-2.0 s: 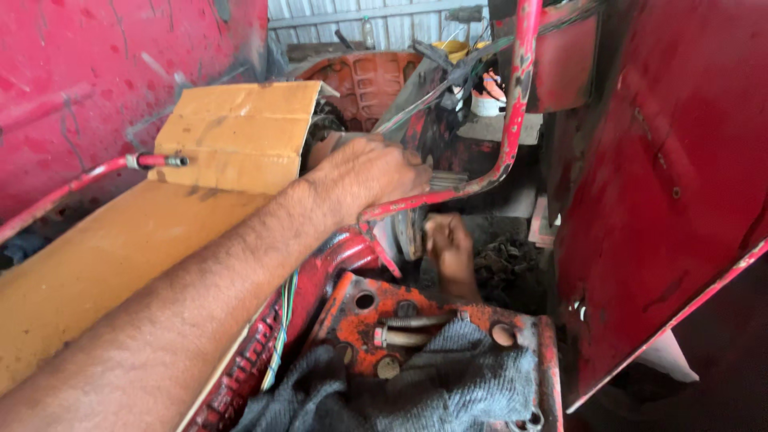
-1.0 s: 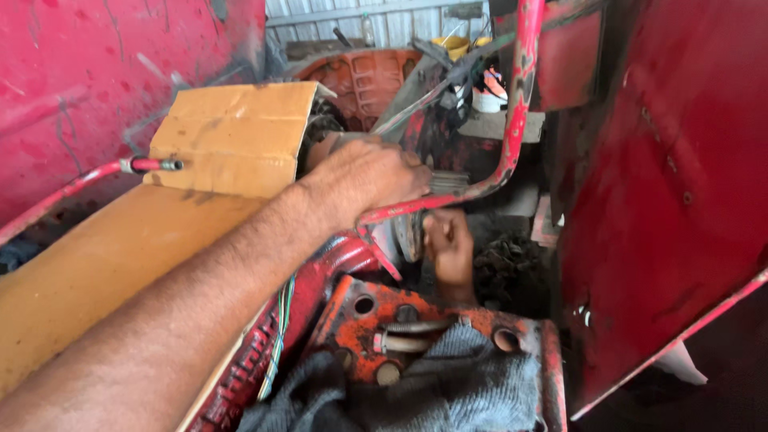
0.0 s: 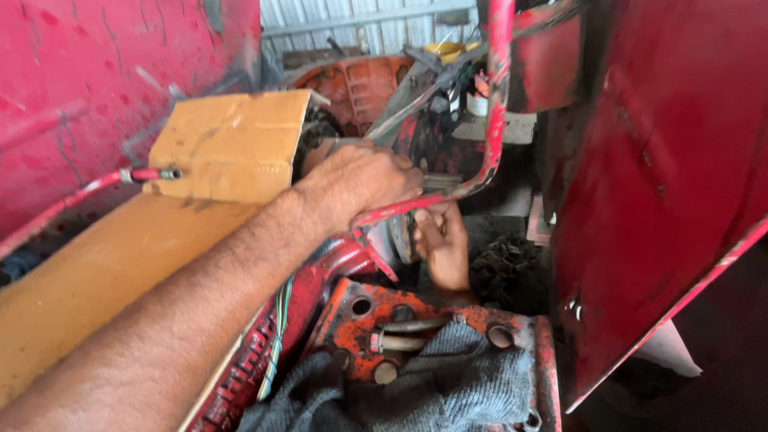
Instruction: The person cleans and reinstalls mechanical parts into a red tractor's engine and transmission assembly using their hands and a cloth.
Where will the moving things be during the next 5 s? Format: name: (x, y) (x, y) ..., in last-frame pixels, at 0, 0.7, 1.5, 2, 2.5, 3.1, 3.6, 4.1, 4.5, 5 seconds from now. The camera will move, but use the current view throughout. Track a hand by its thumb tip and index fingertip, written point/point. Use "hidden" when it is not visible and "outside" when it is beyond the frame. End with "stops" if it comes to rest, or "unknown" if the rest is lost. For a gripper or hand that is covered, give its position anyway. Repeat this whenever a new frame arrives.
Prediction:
small grey metal bolt: hidden (427, 234) (440, 151) (428, 163) (440, 150) (429, 165) (424, 168) (419, 186) (421, 164) (421, 177)
left hand: (398, 196)/(398, 188) (385, 198)/(397, 188) (413, 181)/(403, 177) (415, 166)/(411, 160) (411, 171)/(403, 169) stops
right hand: (425, 213)/(426, 210) (434, 236)/(433, 234) (446, 162)/(445, 148) (444, 163)/(443, 153) (444, 161)/(445, 150) (437, 172)/(442, 161) (421, 184)/(425, 187) (421, 183)/(423, 187) (421, 181)/(427, 189) (424, 179)/(436, 187)

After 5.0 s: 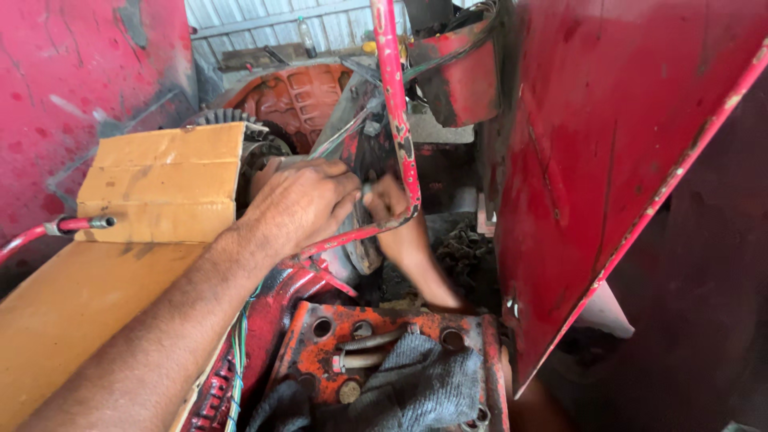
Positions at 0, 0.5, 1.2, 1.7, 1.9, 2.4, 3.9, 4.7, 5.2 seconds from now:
small grey metal bolt: (366, 190) (365, 195) (371, 170) (369, 186) (370, 173) (371, 156) (369, 157) hidden hidden
left hand: (351, 195)/(341, 192) (353, 195)/(343, 193) (352, 194)/(344, 192) (353, 195)/(343, 191) (354, 194)/(343, 189) (354, 191)/(354, 176) (349, 193)/(347, 171) (351, 193)/(349, 170) (351, 191)/(352, 166)
right hand: (369, 191)/(381, 198) (369, 195)/(378, 197) (372, 181)/(379, 190) (370, 181)/(379, 181) (369, 180)/(378, 178) (372, 167)/(379, 171) (369, 159)/(371, 162) (367, 153)/(372, 157) (366, 149)/(369, 156)

